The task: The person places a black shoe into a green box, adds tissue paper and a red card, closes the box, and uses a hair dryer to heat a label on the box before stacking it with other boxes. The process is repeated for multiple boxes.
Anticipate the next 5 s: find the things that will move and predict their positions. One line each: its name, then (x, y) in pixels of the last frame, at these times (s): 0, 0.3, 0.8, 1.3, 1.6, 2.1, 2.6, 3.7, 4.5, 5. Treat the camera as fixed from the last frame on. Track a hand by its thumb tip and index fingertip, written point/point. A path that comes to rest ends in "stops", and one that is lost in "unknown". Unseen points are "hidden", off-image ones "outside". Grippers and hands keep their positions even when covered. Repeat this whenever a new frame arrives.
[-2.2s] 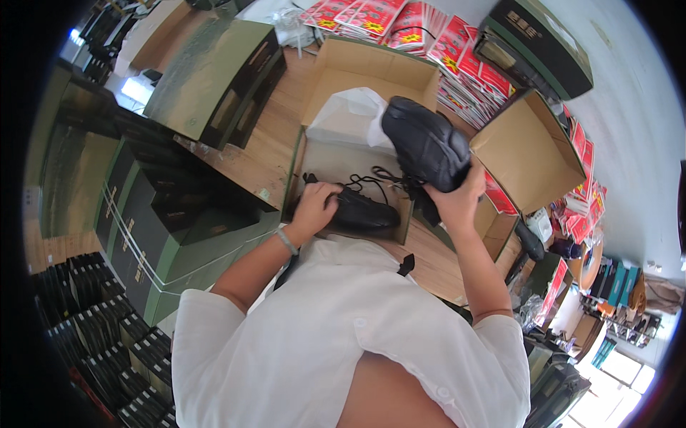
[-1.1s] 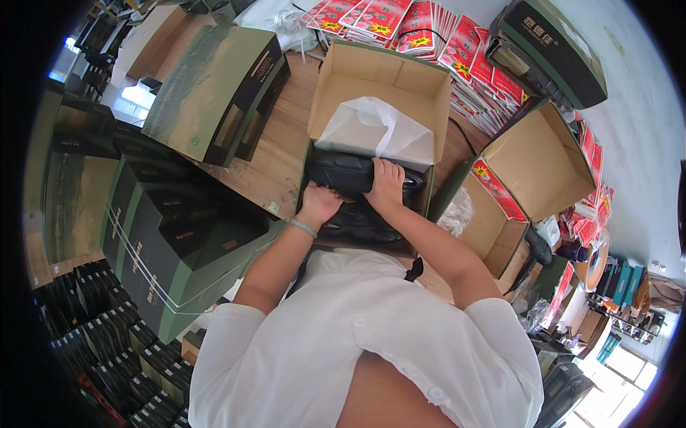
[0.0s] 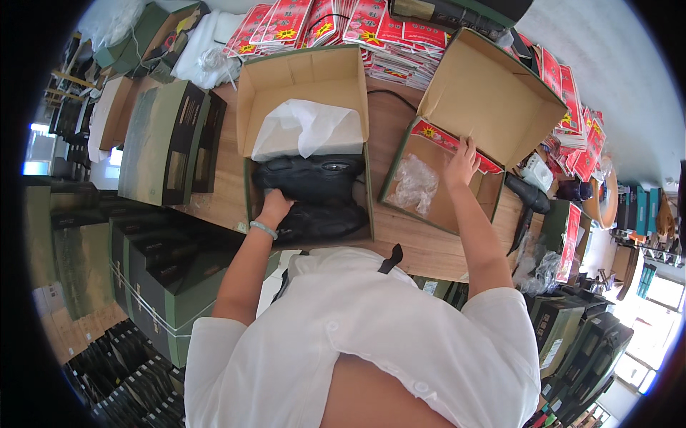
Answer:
red printed card: (452, 144) (452, 152) (313, 193) (304, 188) stops
white tissue paper: (308, 129) (308, 129) (308, 129) (308, 129) (308, 126) (310, 144) (302, 188) (308, 205) (312, 196) (314, 196)
left hand: (292, 199)/(283, 197) (291, 207)/(289, 201) (285, 198)/(279, 188) (268, 216)/(275, 214) (275, 167)/(281, 163) (287, 143)/(308, 153) (251, 211)/(255, 216) (281, 250)/(275, 240) (297, 255)/(294, 247) (252, 232)/(269, 230)
right hand: (450, 159)/(463, 139) (466, 161)/(468, 157) (318, 187)/(316, 168) (308, 175)/(316, 157) (317, 134)/(312, 142) (358, 175)/(359, 171) (368, 203)/(368, 203) (343, 243)/(340, 226) (345, 230)/(361, 226) (368, 123)/(369, 127)

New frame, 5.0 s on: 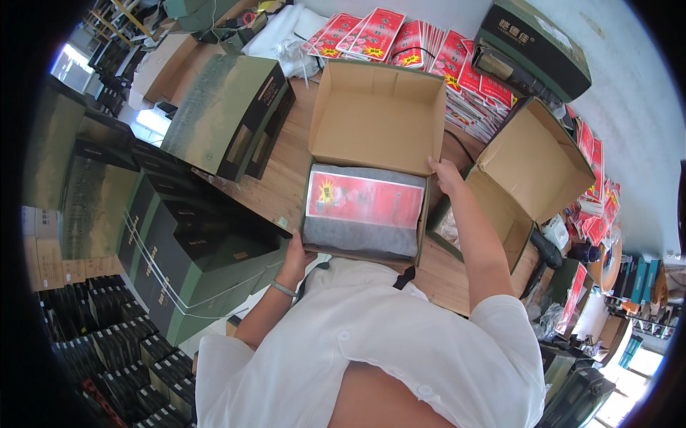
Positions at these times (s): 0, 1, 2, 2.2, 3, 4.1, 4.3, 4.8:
green shoe box: (371, 168) (365, 194) (277, 154) stops
green shoe box with shipping label: (514, 187) (514, 187) (514, 193) (507, 191) (470, 225) (480, 181) (489, 190) (490, 201)
white barcode label: hidden hidden hidden hidden hidden (503, 155) (503, 171) (508, 200)
left hand: (295, 228)/(308, 232) (309, 196)/(302, 186) (340, 234)/(341, 235) (400, 236)/(395, 229) (407, 207)/(399, 201) (446, 202)/(454, 162) (441, 224)/(457, 170) (432, 241)/(466, 194)
right hand: (428, 156)/(426, 159) (409, 223)/(424, 216) (520, 206)/(531, 207) (545, 211)/(559, 216) (507, 276)/(504, 272) (517, 277)/(531, 279) (519, 271)/(527, 275) (530, 259)/(523, 264)

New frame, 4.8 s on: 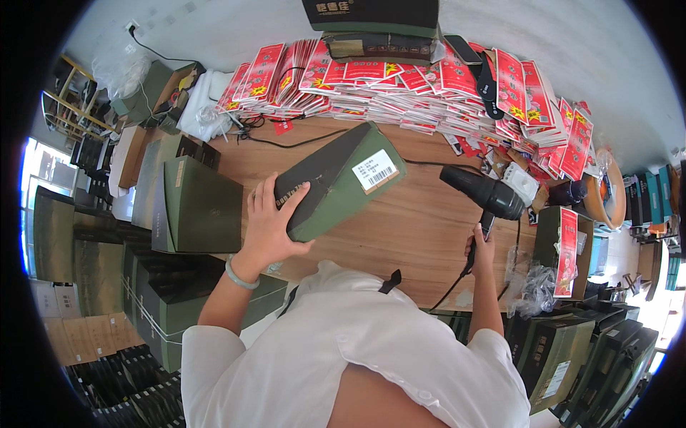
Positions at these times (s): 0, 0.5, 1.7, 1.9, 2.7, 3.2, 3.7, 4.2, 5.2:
green shoe box with shipping label: (338, 182) (297, 192) stops
black hair dryer: (488, 195) (437, 209) (407, 212) (409, 220) (410, 227) (422, 209) (417, 198) (402, 210) (399, 236)
white barcode label: (375, 171) (342, 180) (344, 174) (343, 176) (340, 182) (338, 186) (342, 191) (340, 191) (340, 183)
left hand: (305, 240)/(306, 186) (292, 244)/(284, 203) (292, 247)/(286, 204) unknown
right hand: (480, 224)/(476, 232) (438, 253)/(443, 242) (405, 261)/(428, 240) (404, 267)/(427, 246) (404, 271)/(425, 252) (411, 257)/(433, 241) (408, 249)/(435, 229) (396, 259)/(422, 236) (395, 279)/(415, 259)

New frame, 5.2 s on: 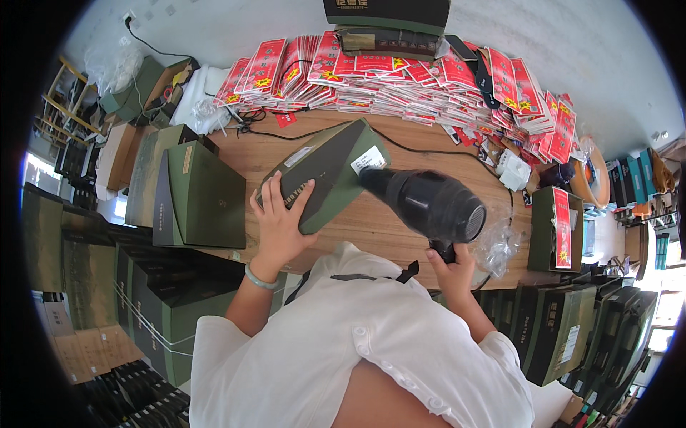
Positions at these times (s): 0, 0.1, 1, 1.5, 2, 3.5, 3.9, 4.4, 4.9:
green shoe box with shipping label: (324, 175) (324, 175) (324, 174) hidden hidden (323, 173) (330, 178) (341, 201) (338, 200)
black hair dryer: (433, 204) (433, 203) (441, 173) (435, 181) (441, 196) (439, 182) (469, 155) (466, 193) (466, 196)
white barcode label: (368, 162) (367, 161) (368, 167) hidden hidden (359, 165) (365, 170) (380, 193) (378, 192)
right hand: (426, 251)/(441, 232) (427, 250)/(442, 231) (433, 223)/(452, 204) (426, 233)/(444, 213) (433, 241)/(451, 222) (432, 232)/(449, 216) (456, 193)/(458, 203) (461, 208)/(458, 219) (397, 179)/(398, 167)

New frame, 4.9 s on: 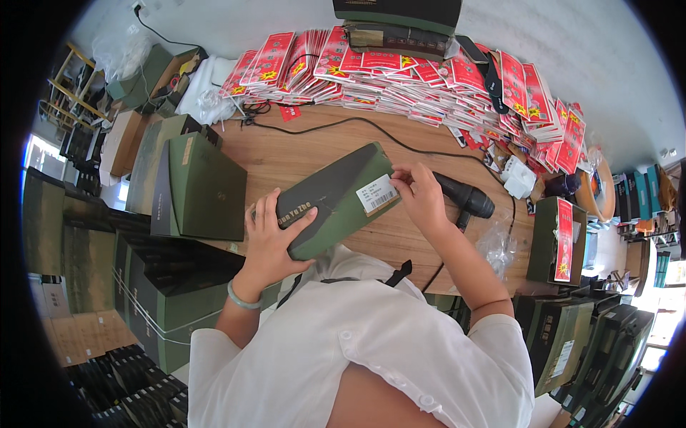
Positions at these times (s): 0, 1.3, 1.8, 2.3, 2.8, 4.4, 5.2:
green shoe box: (198, 189) (198, 189) (198, 189) (198, 189) (198, 189) (198, 189) (283, 222)
green shoe box with shipping label: (334, 200) (326, 204) (327, 205) (326, 204) (325, 204) (332, 133) (332, 133)
white barcode label: (376, 194) (378, 195) (378, 197) (376, 196) (375, 197) (428, 187) (319, 220)
left hand: (307, 260)/(316, 215) (311, 260)/(318, 215) (312, 260)/(319, 216) (312, 256)/(317, 213) (311, 257)/(316, 214) (242, 155)/(209, 129) (253, 275)/(239, 214)
right hand: (396, 182)/(398, 169) (397, 182)/(396, 176) (397, 183)/(394, 179) (394, 190)/(393, 174) (393, 189)/(395, 186) (418, 195)/(435, 182) (318, 227)/(335, 203)

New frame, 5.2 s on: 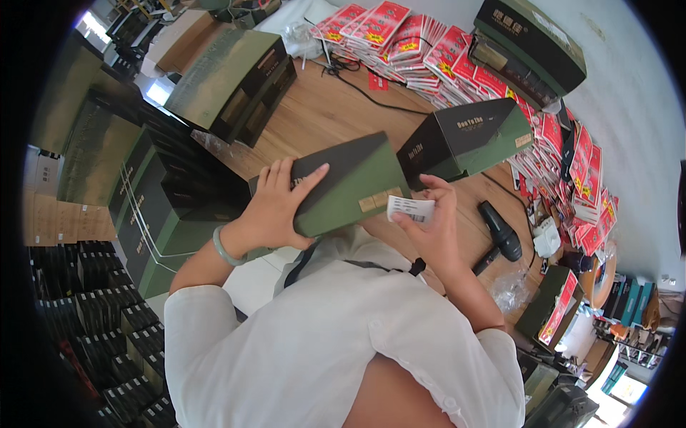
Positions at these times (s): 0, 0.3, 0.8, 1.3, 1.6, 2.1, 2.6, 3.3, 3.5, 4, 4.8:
green shoe box: (332, 185) (344, 201) (341, 201) (343, 200) (341, 196) (343, 194) (341, 192) (355, 196) (359, 202) (337, 150) (311, 115)
white barcode label: (411, 210) (400, 215) (393, 219) (393, 216) (392, 216) (393, 216) (393, 216) (397, 214) (399, 219) (339, 206) hidden
left hand: (305, 233)/(324, 166) (333, 247)/(366, 202) (344, 248)/(379, 220) (358, 245)/(391, 220) (359, 245)/(393, 224) (352, 241)/(369, 240) (334, 220)/(346, 221) (264, 197)/(259, 182) (281, 211)/(300, 211) (262, 172)/(281, 169) (324, 158)/(314, 134)
right hand: (401, 214)/(430, 200) (387, 223)/(417, 205) (384, 227)/(410, 208) (394, 215)/(409, 201) (395, 212)/(412, 200) (376, 251)/(414, 193) (383, 240)/(421, 191) (401, 185)/(431, 155) (399, 192)/(407, 169) (355, 205)/(374, 172) (411, 133)/(414, 117)

